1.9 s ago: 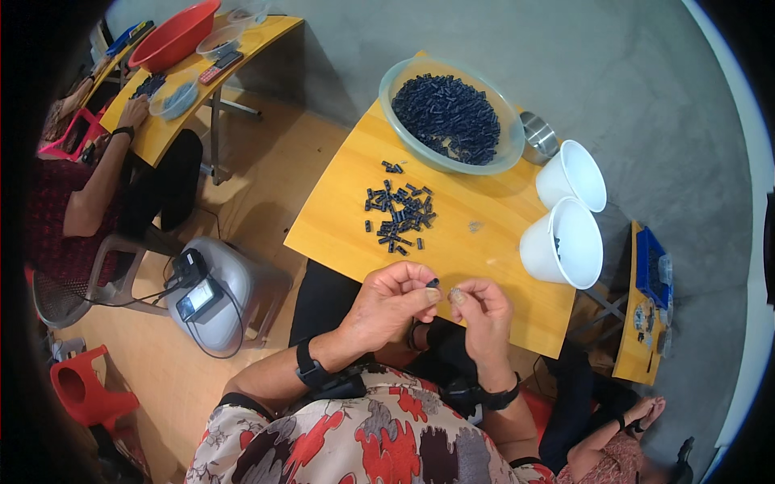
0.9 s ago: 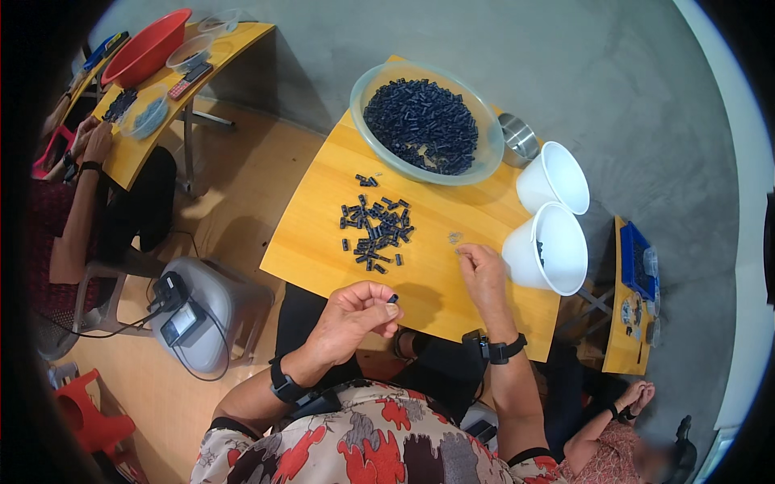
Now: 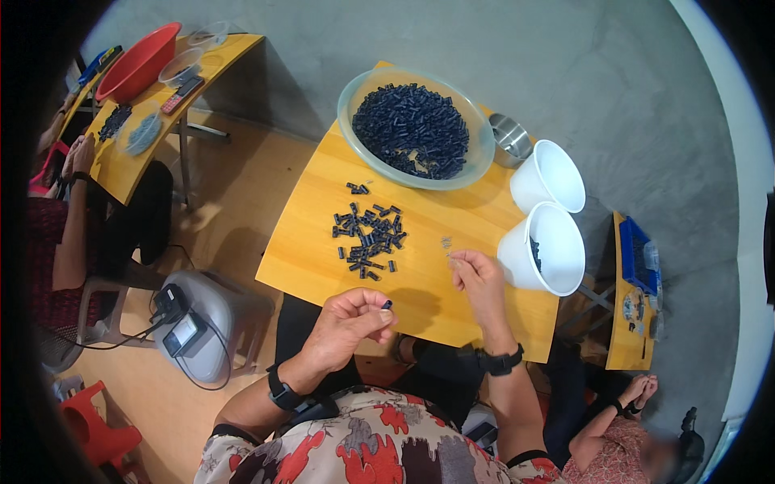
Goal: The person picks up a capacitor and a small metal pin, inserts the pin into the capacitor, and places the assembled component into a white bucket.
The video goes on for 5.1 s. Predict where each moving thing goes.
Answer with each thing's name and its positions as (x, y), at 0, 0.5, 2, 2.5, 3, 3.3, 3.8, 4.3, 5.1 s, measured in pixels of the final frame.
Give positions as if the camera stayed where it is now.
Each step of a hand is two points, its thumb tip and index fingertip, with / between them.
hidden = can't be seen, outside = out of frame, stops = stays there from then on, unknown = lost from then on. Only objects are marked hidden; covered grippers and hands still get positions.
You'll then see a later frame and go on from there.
small dark blue capacitor: (387, 305) (408, 331) (422, 350) (412, 342) (370, 334) (365, 330) (366, 327) (368, 327) (378, 339)
small metal pin: (451, 255) (435, 322) (427, 348) (416, 341) (373, 333) (368, 329) (369, 325) (371, 325) hidden
small dark blue capacitor: (377, 265) (377, 265) (377, 265) (377, 265) (377, 265) (374, 264) (386, 265) (400, 272) (382, 338)
left hand: (384, 314)/(387, 309) (404, 343)/(409, 334) (413, 358)/(424, 352) (404, 350)/(416, 346) (360, 343)/(372, 341) (356, 338)/(368, 336) (357, 336)/(368, 331) (360, 334)/(370, 333) (370, 347)/(381, 343)
right hand: (453, 265)/(452, 262) (440, 328)/(440, 319) (429, 354)/(427, 346) (423, 343)/(423, 340) (397, 277)/(398, 273) (384, 270)/(384, 266) (394, 270)/(395, 266) (407, 278)/(408, 274) (401, 336)/(398, 331)

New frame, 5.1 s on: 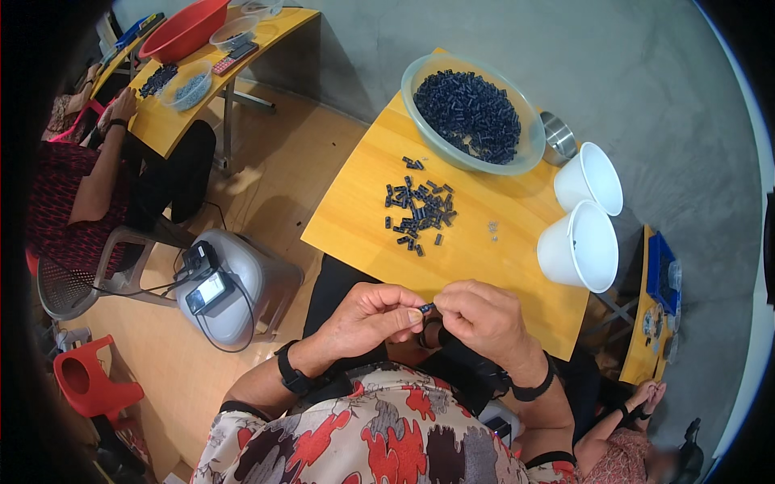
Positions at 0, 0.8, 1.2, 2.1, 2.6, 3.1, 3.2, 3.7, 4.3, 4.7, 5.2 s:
small dark blue capacitor: (424, 309) (437, 316) (442, 319) (445, 317) (447, 314) (446, 306) (448, 311) (448, 317) (481, 298) (500, 286) hidden
small dark blue capacitor: (431, 306) (443, 313) (447, 317) (449, 316) (450, 313) (451, 304) (452, 309) (452, 315) (486, 296) (505, 285) hidden
left hand: (415, 316)/(425, 314) (425, 319)/(438, 324) (432, 325)/(441, 324) (435, 321)/(444, 323) (440, 312)/(449, 322) (436, 303)/(448, 311) (437, 301)/(449, 313) (441, 315)/(448, 332) (444, 325)/(449, 334) (446, 316)/(452, 320) (427, 312)/(436, 314)
right hand: (447, 308)/(446, 301) (448, 320)/(448, 310) (450, 321)/(450, 311) (434, 328)/(449, 303) (441, 317)/(451, 300) (437, 310)/(447, 294) (438, 311)/(452, 295) (433, 318)/(453, 304) (435, 317)/(454, 306) (497, 288)/(505, 274) (570, 248)/(575, 234)

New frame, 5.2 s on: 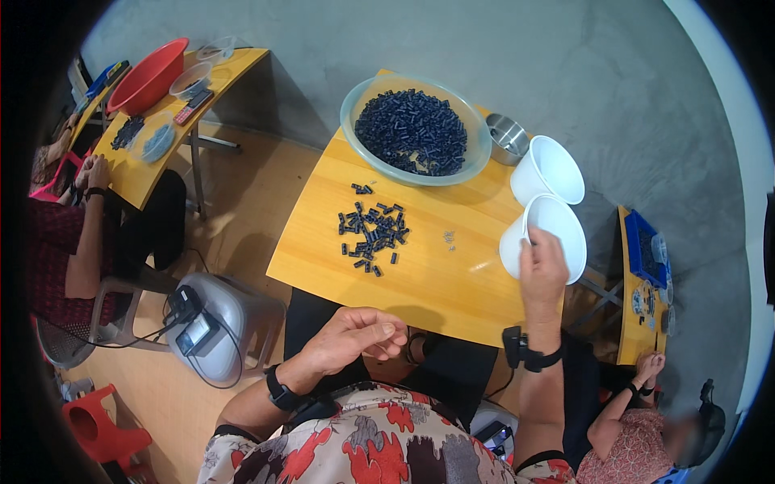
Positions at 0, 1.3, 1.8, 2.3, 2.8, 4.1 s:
small dark blue capacitor: (395, 258) (405, 300) (396, 328) (395, 335) (394, 334) (406, 329)
left hand: (388, 329)/(399, 330) (377, 315)/(388, 310) (385, 328)/(392, 329) (383, 336)/(390, 336) (381, 335)/(386, 333) (393, 329)/(400, 329)
right hand: (528, 245)/(531, 230) (408, 306)/(407, 298) (462, 286)/(467, 274) (499, 263)/(499, 263) (486, 272)/(491, 259) (470, 261)/(470, 261)

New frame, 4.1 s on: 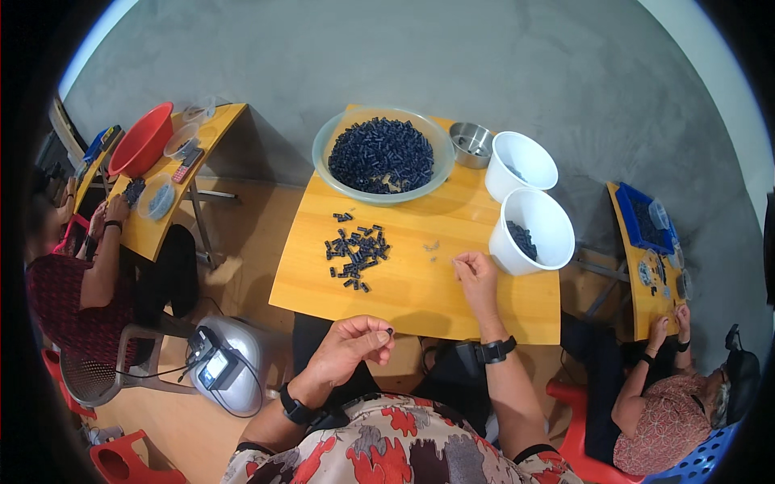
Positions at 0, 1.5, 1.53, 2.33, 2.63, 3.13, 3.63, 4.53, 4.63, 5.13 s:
small dark blue capacitor: (390, 332) (411, 345) (411, 345) (408, 346) (407, 344) (400, 345) (383, 340) (356, 339) stops
small metal pin: (454, 261) (416, 340) (416, 340) (415, 343) (411, 343) (402, 344) (385, 338) (357, 337) stops
small dark blue capacitor: hidden hidden hidden hidden hidden hidden (350, 283) (367, 276) (371, 274) hidden
left hand: (381, 334)/(388, 334) (401, 350)/(411, 341) (401, 350)/(411, 342) (398, 351)/(410, 343) (398, 349)/(410, 342) (392, 350)/(403, 343) (377, 347)/(384, 341) (350, 346)/(357, 342) stops
right hand: (454, 265)/(455, 264) (418, 343)/(421, 336) (418, 343)/(421, 337) (415, 351)/(414, 340) (414, 346)/(417, 338) (409, 345)/(406, 341) (403, 328)/(404, 321) (384, 283)/(387, 279) (386, 280)/(388, 276) (365, 292)/(360, 287)

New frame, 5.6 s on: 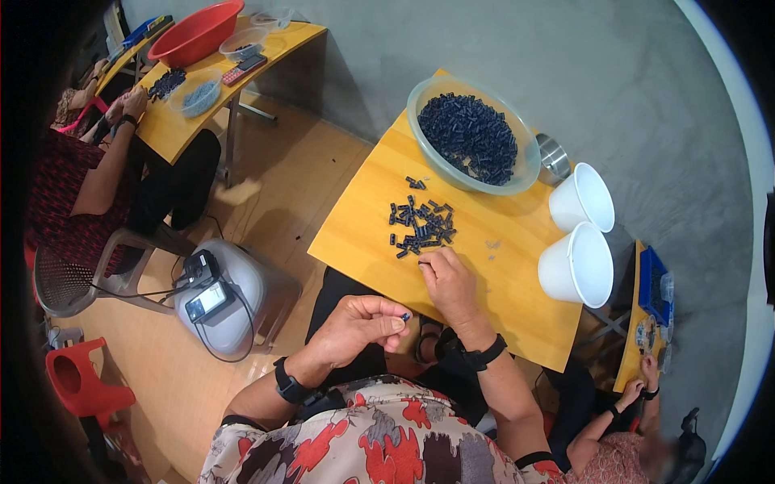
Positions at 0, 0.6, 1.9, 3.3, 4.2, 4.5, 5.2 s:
small dark blue capacitor: (406, 317) (397, 311) (413, 309) (439, 339) (456, 337) (456, 338) (451, 344)
small metal pin: (408, 316) (400, 310) (415, 307) hidden (460, 336) hidden hidden
small dark blue capacitor: hidden hidden (432, 266) (446, 342) (471, 326) (463, 339) (456, 344)
left hand: (396, 323)/(405, 319) (389, 317)/(396, 314) (403, 315)/(411, 312) (430, 344)/(440, 341) (448, 342)/(457, 339) (446, 343)/(457, 338) (445, 347)/(453, 345)
right hand: (424, 268)/(425, 263) (430, 249)/(430, 237) (436, 270)/(437, 267) (458, 342)/(454, 338) (478, 328)/(477, 323) (474, 339)/(474, 335) (464, 342)/(462, 340)

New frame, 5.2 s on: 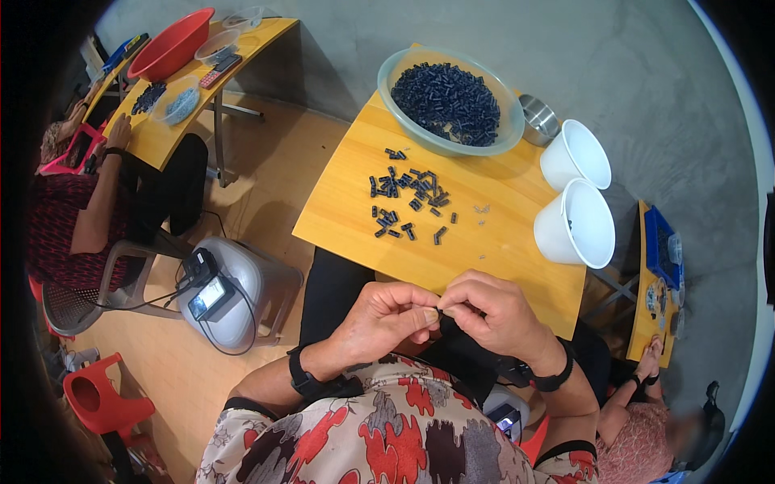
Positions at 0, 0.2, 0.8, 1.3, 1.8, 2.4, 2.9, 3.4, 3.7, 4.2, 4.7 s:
small dark blue capacitor: (438, 312) (440, 312) (447, 288) (453, 296) (457, 304) (457, 312) (450, 299) (591, 221) hidden hidden hidden
small dark blue capacitor: (442, 311) (443, 310) (454, 283) (458, 292) (461, 300) (458, 308) (452, 297) (591, 217) hidden hidden hidden
left hand: (432, 315)/(440, 313) (434, 314)/(443, 312) (433, 298)/(444, 293) (441, 296)/(457, 295) (449, 313)/(456, 315) (452, 319)/(457, 324) (443, 306)/(452, 310) (418, 295)/(427, 306) (413, 292)/(423, 302) (408, 291)/(419, 298) (407, 292)/(418, 297)
right hand: (451, 309)/(448, 306) (452, 310)/(451, 307) (438, 304)/(461, 272) (444, 301)/(461, 282) (443, 309)/(463, 289) (440, 321)/(463, 297) (445, 304)/(455, 288) (588, 233)/(595, 213) (568, 227)/(573, 210) (481, 247)/(481, 243) (448, 238)/(446, 233)

